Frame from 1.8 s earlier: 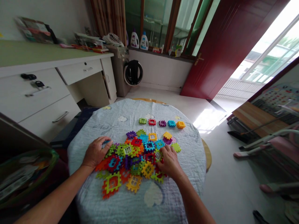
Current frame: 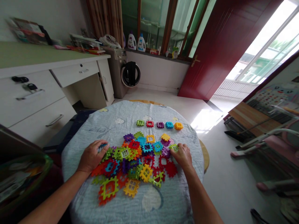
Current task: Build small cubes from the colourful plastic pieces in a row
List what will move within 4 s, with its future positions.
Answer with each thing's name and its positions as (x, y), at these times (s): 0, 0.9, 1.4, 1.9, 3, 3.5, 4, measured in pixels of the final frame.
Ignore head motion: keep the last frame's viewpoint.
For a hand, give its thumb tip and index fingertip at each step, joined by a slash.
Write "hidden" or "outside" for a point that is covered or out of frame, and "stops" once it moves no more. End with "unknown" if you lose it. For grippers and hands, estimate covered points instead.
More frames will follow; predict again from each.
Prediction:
light green window tile: (174, 148) (173, 147) (169, 138) (130, 121) stops
right hand: (172, 149)/(177, 148) (171, 150)/(177, 146) (167, 141)/(170, 135) (132, 127)/(132, 119) (155, 132)/(155, 125) (151, 134)/(151, 127) (131, 127)/(131, 123)

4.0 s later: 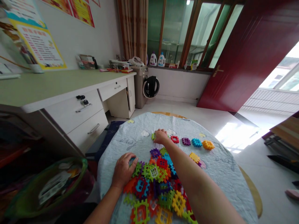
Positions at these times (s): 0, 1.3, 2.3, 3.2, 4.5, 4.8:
yellow plastic tile: (194, 157) (194, 157) (194, 157) (194, 157) (207, 164) (209, 165)
left hand: (137, 158)/(136, 158) (138, 159)/(136, 157) (137, 159)/(136, 158) (132, 155)/(132, 153) stops
right hand: (155, 141)/(155, 136) (211, 172)/(210, 166) (211, 173)/(210, 168) (212, 174)/(210, 169) (208, 168)/(210, 160) (208, 168)/(210, 160)

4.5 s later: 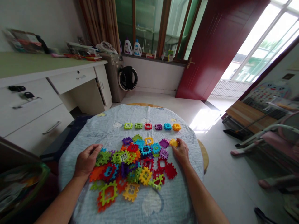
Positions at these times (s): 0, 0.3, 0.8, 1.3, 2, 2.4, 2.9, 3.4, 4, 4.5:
yellow plastic tile: (173, 142) (174, 143) (174, 144) (174, 145) (174, 145) (174, 145) (174, 145) (172, 144) (173, 145) (178, 126)
yellow frame tile: (149, 141) (149, 141) (149, 141) (150, 137) (152, 141) (153, 141) (175, 138) (173, 143) (173, 144) (178, 125)
right hand: (174, 146)/(176, 139) (174, 145)/(177, 139) (166, 141)/(166, 136) (152, 138)/(151, 136) (152, 142)/(152, 136) (152, 144)/(154, 139) (173, 139)/(176, 136) (171, 146)/(174, 144) (172, 147)/(175, 144) (179, 130)/(178, 123)

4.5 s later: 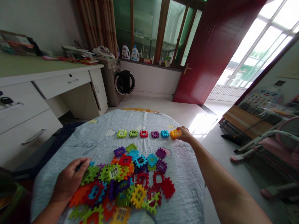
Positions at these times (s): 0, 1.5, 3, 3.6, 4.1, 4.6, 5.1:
green frame tile: (91, 174) (91, 174) (90, 174) (92, 174) (89, 163) (133, 133) (135, 133)
left hand: (89, 161)/(89, 161) (90, 161)/(92, 160) (81, 182)/(95, 165) (80, 186)/(100, 167) (85, 172)/(97, 156) (129, 139)/(133, 132) (131, 137)/(136, 132)
right hand: (177, 138)/(176, 130) (174, 161)/(173, 157) stops

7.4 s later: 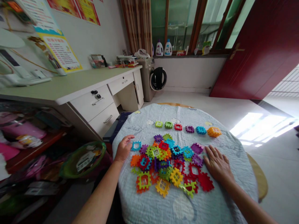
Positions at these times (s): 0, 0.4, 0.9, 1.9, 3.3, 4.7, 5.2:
left hand: (131, 144)/(134, 137) (132, 144)/(135, 139) (147, 148)/(147, 141) (143, 154)/(150, 151) (154, 151)/(154, 150) (160, 142)/(161, 144) (151, 143)/(154, 142)

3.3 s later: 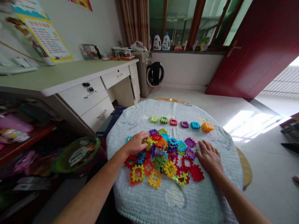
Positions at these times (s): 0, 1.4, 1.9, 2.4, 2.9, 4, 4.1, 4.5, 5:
light green window tile: (149, 142) hidden (147, 142) (145, 141) (146, 138) (155, 119) stops
left hand: (148, 145)/(148, 144) (155, 137)/(155, 138) (146, 137)/(149, 137) (140, 147)/(148, 135) (143, 143)/(149, 134) (151, 124)/(154, 117) (152, 123)/(155, 117) (152, 123)/(155, 117) (153, 123)/(157, 118)

